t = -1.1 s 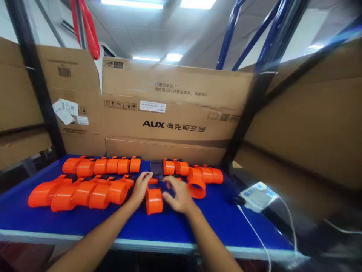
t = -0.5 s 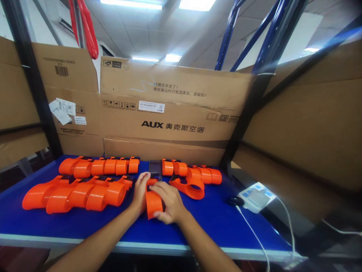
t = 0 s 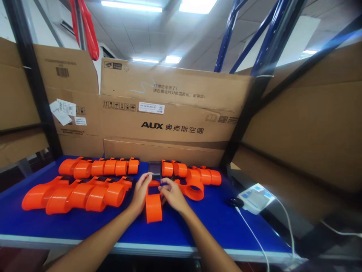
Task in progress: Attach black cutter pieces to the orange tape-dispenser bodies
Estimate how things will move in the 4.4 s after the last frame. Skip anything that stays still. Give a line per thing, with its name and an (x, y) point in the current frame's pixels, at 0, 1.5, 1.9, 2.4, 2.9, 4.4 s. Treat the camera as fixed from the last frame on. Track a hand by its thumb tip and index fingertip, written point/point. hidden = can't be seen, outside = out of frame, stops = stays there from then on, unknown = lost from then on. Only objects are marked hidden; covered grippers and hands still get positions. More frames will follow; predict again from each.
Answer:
right hand: (158, 186)/(159, 183) (164, 192)/(160, 189) (166, 196)/(163, 195) (159, 186)/(159, 179) (161, 188)/(158, 182) (163, 190)/(158, 177)

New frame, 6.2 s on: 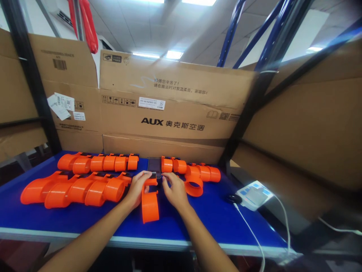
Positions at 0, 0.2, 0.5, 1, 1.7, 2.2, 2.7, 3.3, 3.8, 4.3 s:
black cutter piece: (154, 175) (155, 177) (155, 177) (157, 176) (156, 181) (154, 191) (157, 189) (155, 188) stops
small metal blade: hidden hidden hidden hidden hidden hidden (154, 172) (156, 172) (159, 171) (162, 172)
right hand: (164, 178)/(161, 175) (160, 181)/(157, 171) (159, 181)/(156, 173) (160, 178)/(160, 175) (153, 183)/(156, 183) (156, 173)/(155, 174) (159, 173)/(159, 173) (161, 173)/(161, 174) (164, 172)/(164, 173) (166, 172)/(167, 173)

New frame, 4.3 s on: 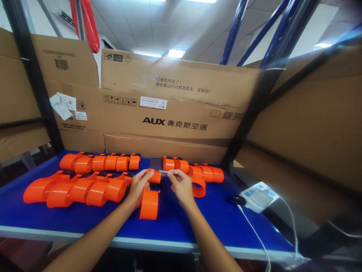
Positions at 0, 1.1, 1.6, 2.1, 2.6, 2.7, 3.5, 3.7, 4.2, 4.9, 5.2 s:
orange tape dispenser: (149, 199) (147, 196) (147, 196) (148, 196) (140, 184) (137, 166) (140, 160) (140, 160) (141, 160) (145, 159) (145, 159)
orange tape dispenser: (135, 162) (135, 162) (135, 162) (135, 162) (135, 162) (135, 162) (133, 162) (132, 163) (133, 154) (139, 153) (152, 160)
small metal blade: (163, 172) hidden hidden (168, 185) stops
left hand: (153, 171)/(154, 171) (150, 169)/(149, 173) (150, 169)/(149, 172) (150, 169)/(148, 174) (140, 163)/(146, 166) (139, 164)/(147, 166) (136, 162)/(143, 147) (135, 170)/(146, 152) (134, 159)/(145, 140) (138, 158)/(151, 137) (150, 168)/(164, 146)
right hand: (168, 172)/(168, 173) (172, 183)/(170, 184) (162, 190)/(161, 188) (159, 202)/(159, 204) (153, 203)/(148, 178) (155, 183)/(153, 161) (145, 171)/(147, 157) (144, 170)/(147, 156) (144, 169)/(147, 155) (150, 165)/(151, 156) (163, 151)/(163, 147)

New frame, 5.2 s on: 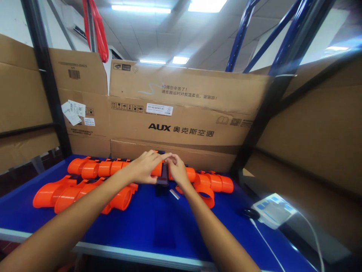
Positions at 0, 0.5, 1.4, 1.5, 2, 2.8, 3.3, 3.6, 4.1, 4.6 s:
orange tape dispenser: (158, 168) (173, 183) (166, 200) (166, 200) (159, 194) (157, 194) (158, 195) (158, 196) (163, 201) (167, 206)
black cutter piece: hidden (172, 161) (165, 172) (165, 173) (164, 169) (164, 167) (165, 169) (165, 170) (166, 172) (165, 178)
left hand: (156, 176)/(170, 153) (166, 172)/(160, 155) (163, 175)/(162, 169) (163, 175)/(163, 169) (159, 170)/(161, 168) (159, 167)/(161, 162) (160, 168)/(161, 163) (160, 169)/(162, 164) (163, 173)/(164, 168) (170, 182)/(167, 175)
right hand: (169, 158)/(168, 154) (177, 170)/(176, 164) (171, 185)/(173, 188) (171, 185)/(173, 188) (166, 184)/(167, 187) (152, 203)/(152, 202) unknown

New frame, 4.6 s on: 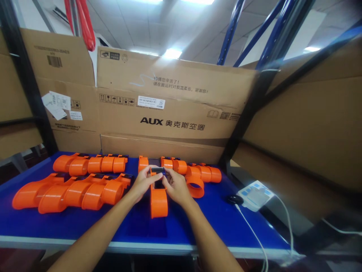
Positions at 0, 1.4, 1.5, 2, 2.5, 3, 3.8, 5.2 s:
orange tape dispenser: (159, 198) (156, 198) (156, 198) (155, 199) (155, 202) (149, 199) (147, 193) (146, 193)
black cutter piece: (158, 171) (156, 171) (156, 172) (159, 172) (160, 174) (157, 171) (152, 166) (159, 178)
left hand: (162, 174)/(159, 169) (161, 173)/(160, 170) (161, 173)/(160, 170) (157, 169)/(159, 171) (159, 172)/(160, 174) (154, 168)/(154, 167) (150, 165)/(151, 166) (147, 162)/(150, 165)
right hand: (164, 177)/(162, 168) (163, 184)/(160, 168) (163, 185)/(160, 168) (162, 179)/(161, 169) (163, 180)/(160, 174) (175, 170)/(172, 175) (161, 181)/(160, 182) (164, 179)/(161, 175)

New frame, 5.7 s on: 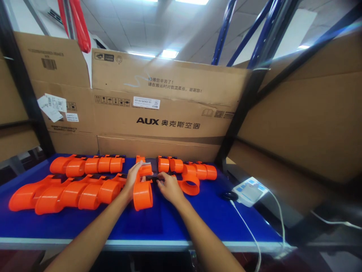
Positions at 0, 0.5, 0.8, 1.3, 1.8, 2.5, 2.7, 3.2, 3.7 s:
orange tape dispenser: (143, 190) (146, 199) (148, 202) (149, 201) (147, 198) (144, 190) (144, 191) (144, 191) (145, 187)
black cutter piece: (153, 178) (154, 186) (155, 189) (156, 187) (154, 185) (150, 178) (151, 178) (150, 178) hidden
small metal blade: (147, 164) (155, 170) (155, 172) (156, 170) (159, 168) hidden hidden hidden hidden
left hand: (143, 161)/(146, 163) (152, 167)/(151, 168) (155, 171)/(152, 172) (155, 170)/(152, 170) (152, 168)/(150, 168) (144, 163)/(143, 165) (144, 164)/(142, 165) (144, 162)/(143, 165) (140, 160)/(140, 163)
right hand: (159, 181)/(156, 177) (161, 170)/(159, 169) (157, 173)/(156, 172) (159, 171)/(157, 172) (164, 168)/(163, 167) (163, 178)/(162, 179) (164, 182)/(164, 182) (164, 182)/(163, 183) (147, 204)/(143, 179)

